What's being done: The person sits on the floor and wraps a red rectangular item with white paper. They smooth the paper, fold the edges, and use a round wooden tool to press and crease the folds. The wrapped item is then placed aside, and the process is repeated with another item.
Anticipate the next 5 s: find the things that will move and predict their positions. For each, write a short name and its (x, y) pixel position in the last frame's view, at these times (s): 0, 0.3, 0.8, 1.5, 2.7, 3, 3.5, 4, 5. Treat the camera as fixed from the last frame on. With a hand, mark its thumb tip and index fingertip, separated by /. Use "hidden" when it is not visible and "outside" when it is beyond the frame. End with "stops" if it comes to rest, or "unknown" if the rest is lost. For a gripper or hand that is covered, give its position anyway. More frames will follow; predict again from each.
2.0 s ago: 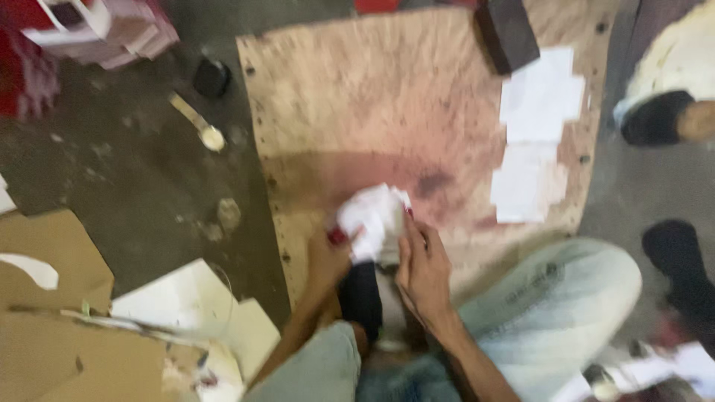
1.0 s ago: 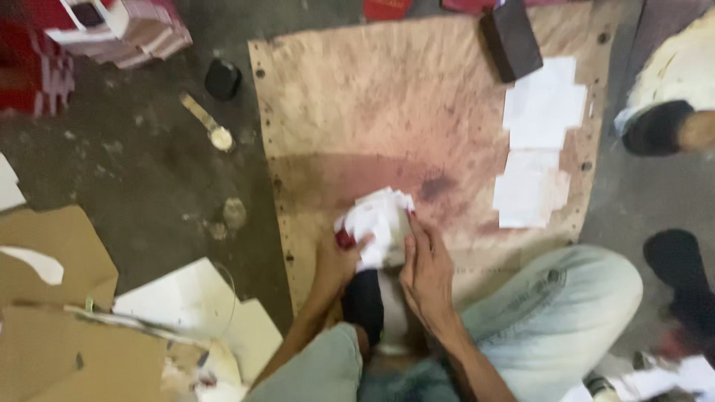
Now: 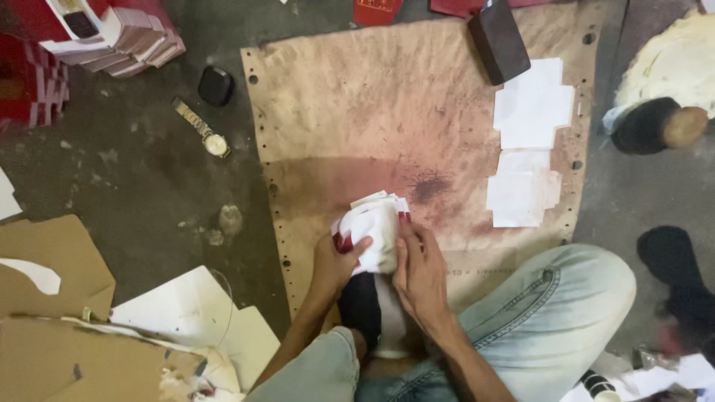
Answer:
stack of red and white printed card sleeves: (372, 231) (368, 223) (367, 222) (373, 229) (366, 229) (383, 242) (383, 241) (380, 238) (382, 228)
left hand: (354, 232)/(342, 218) (354, 232)/(343, 219) (354, 232)/(343, 217) (354, 230)/(340, 213) (362, 234)/(348, 222) (367, 237)/(352, 222) (370, 242)/(353, 225) (372, 241)/(354, 221) (381, 230)/(365, 216)
right hand: (401, 250)/(402, 228) (396, 248)/(395, 231) (396, 249)/(396, 233) (400, 249)/(401, 228) (411, 263)/(411, 250) (413, 265)/(416, 241) (418, 268)/(419, 252) (422, 272)/(422, 256) (430, 274)/(433, 254)

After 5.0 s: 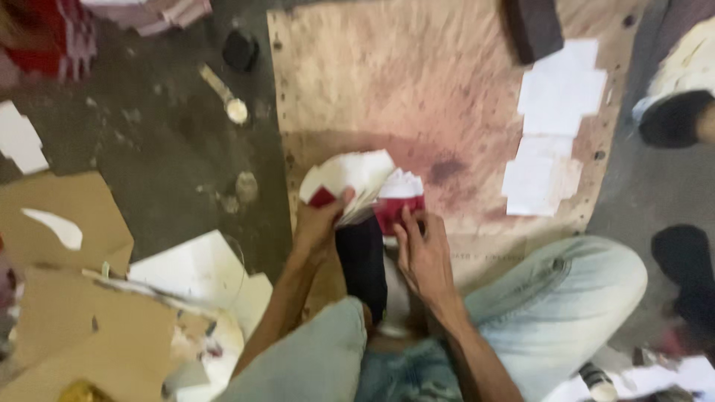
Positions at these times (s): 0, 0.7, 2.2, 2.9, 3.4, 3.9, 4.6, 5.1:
stack of red and white printed card sleeves: (366, 192) (388, 207) (370, 201) (396, 214) (383, 212) (407, 225) (403, 217) (393, 208)
left hand: (366, 194)/(355, 183) (374, 205)/(357, 188) (379, 210)/(361, 198) (378, 209)/(363, 201) (381, 214)/(368, 200) (414, 242)/(395, 212) (402, 234)/(403, 197) (387, 229)/(384, 178)
right hand: (400, 230)/(404, 214) (395, 240)/(400, 216) (409, 239)/(412, 223) (414, 229)/(420, 223) (417, 230)/(417, 221) (424, 229)/(433, 221) (441, 195)/(440, 185) (401, 223)/(414, 197)

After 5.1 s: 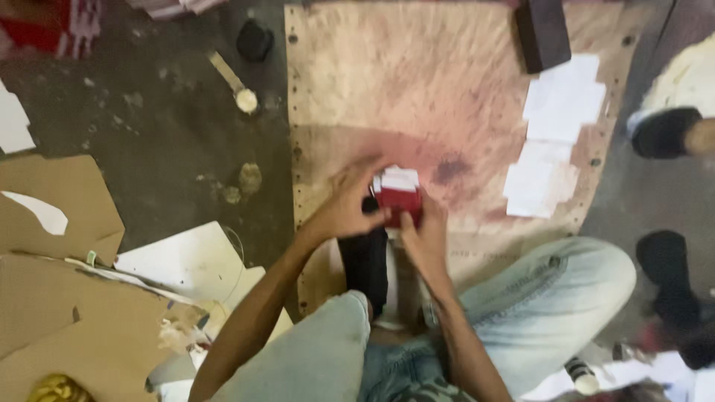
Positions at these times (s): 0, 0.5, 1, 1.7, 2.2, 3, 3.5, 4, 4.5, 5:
stack of red and white printed card sleeves: (398, 198) (407, 178) (399, 197) (407, 198) (422, 180) (395, 181) (395, 200) (393, 198) (383, 208) (414, 180)
left hand: (392, 218)/(392, 166) (380, 188)/(371, 167) (402, 205)/(407, 194) (425, 227)/(414, 162) (405, 226)/(422, 182) (405, 220)/(382, 159) (388, 192)/(386, 173) (381, 191)/(382, 181) (387, 201)/(387, 183) (413, 179)/(406, 162)
right hand: (404, 213)/(418, 189) (418, 208)/(442, 163) (419, 197)/(419, 184) (479, 223)/(462, 162) (405, 237)/(433, 188) (411, 191)/(433, 148) (394, 233)/(432, 185) (399, 213)/(452, 179) (403, 214)/(407, 189) (439, 157)/(449, 130)

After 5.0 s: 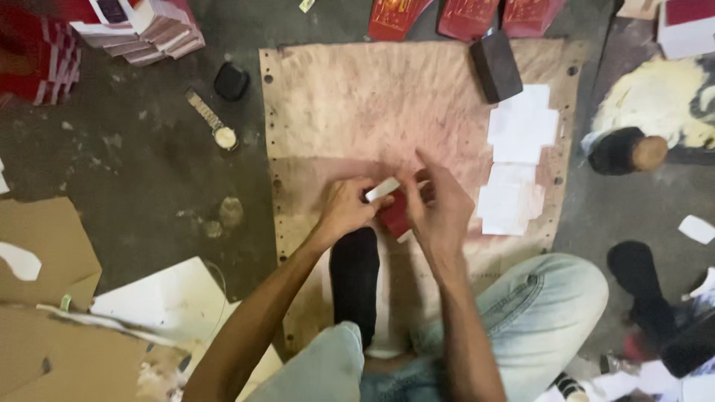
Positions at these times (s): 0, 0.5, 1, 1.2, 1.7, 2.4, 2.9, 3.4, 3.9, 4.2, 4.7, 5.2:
stack of red and white printed card sleeves: (390, 207) (406, 229) (378, 192) (368, 194) (323, 56) (335, 8) stops
stack of red and white card blanks: hidden hidden hidden hidden hidden outside outside (390, 190) (396, 203) (393, 200) (410, 213) (426, 216)
left hand: (389, 206)/(381, 189) (387, 230)/(396, 221) (362, 198)/(371, 182) (360, 189)/(371, 179) (337, 52)/(336, 47) outside outside (370, 195)/(370, 175) (393, 209)/(395, 185) (387, 199)/(387, 177) (411, 217)/(412, 212) (428, 226)/(424, 218)
right hand: (410, 184)/(418, 159) (441, 216)/(416, 225) (381, 190)/(381, 171) (384, 180)/(394, 150) (430, 137)/(470, 100) outside outside (390, 195)/(416, 169) (392, 198)/(425, 157) (392, 189)/(408, 166) (435, 220)/(444, 226) (443, 229)/(438, 229)

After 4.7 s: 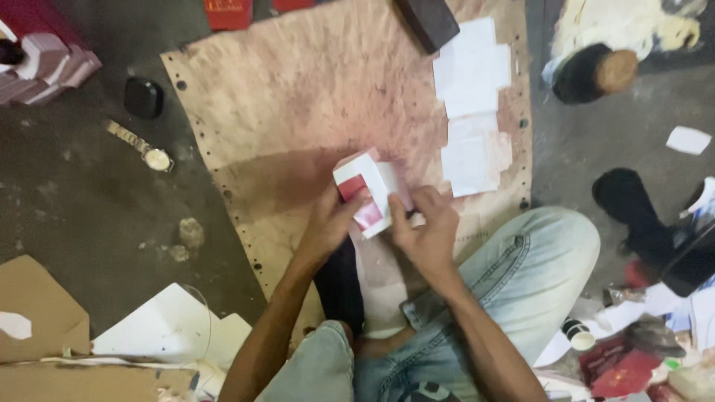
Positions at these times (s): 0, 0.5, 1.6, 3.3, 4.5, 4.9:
stack of red and white card blanks: (369, 192) (386, 192) (446, 170) (432, 163) (426, 168) (426, 160)
round dark tool with wooden knob: (594, 74) (594, 74) (594, 74) hidden (489, 177) (476, 185)
left hand: (368, 197)/(371, 190) (387, 204)/(383, 195) (425, 183)/(418, 168) (419, 195)/(428, 182) (429, 195)/(415, 141) (420, 191)/(414, 132)
right hand: (393, 196)/(405, 199) (404, 203)/(400, 203) (452, 182)/(501, 168) unknown

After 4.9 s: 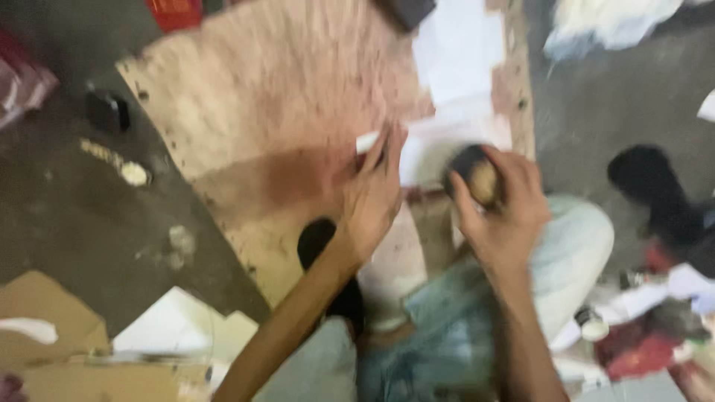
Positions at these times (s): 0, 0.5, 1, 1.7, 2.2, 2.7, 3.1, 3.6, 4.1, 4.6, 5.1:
stack of red and white card blanks: (417, 154) (415, 161) (419, 160) (421, 154) (416, 152) (422, 158) (419, 154) (430, 158) (434, 152) (432, 164) (334, 222)
round dark tool with wooden knob: (475, 178) (450, 176) (497, 142) (480, 159) (461, 160) (597, 75) (598, 41) stops
left hand: (411, 190)/(398, 126) (406, 189)/(399, 136) (406, 185)/(433, 165) (394, 182)/(430, 161) (409, 189)/(396, 129) (424, 190)/(416, 161) (403, 165)/(415, 120) (410, 166)/(421, 121) (415, 151)/(427, 122) (394, 180)/(405, 149) (279, 237)/(314, 218)
right hand: (461, 179)/(486, 156) (436, 161)/(456, 135) (477, 153)/(482, 130) (472, 146)/(512, 125) (438, 158)/(469, 131) (553, 69)/(620, 49) (443, 191)/(443, 133) (428, 210)/(437, 168) (426, 216)/(445, 205) (425, 220)/(437, 202) (358, 236)/(359, 221)

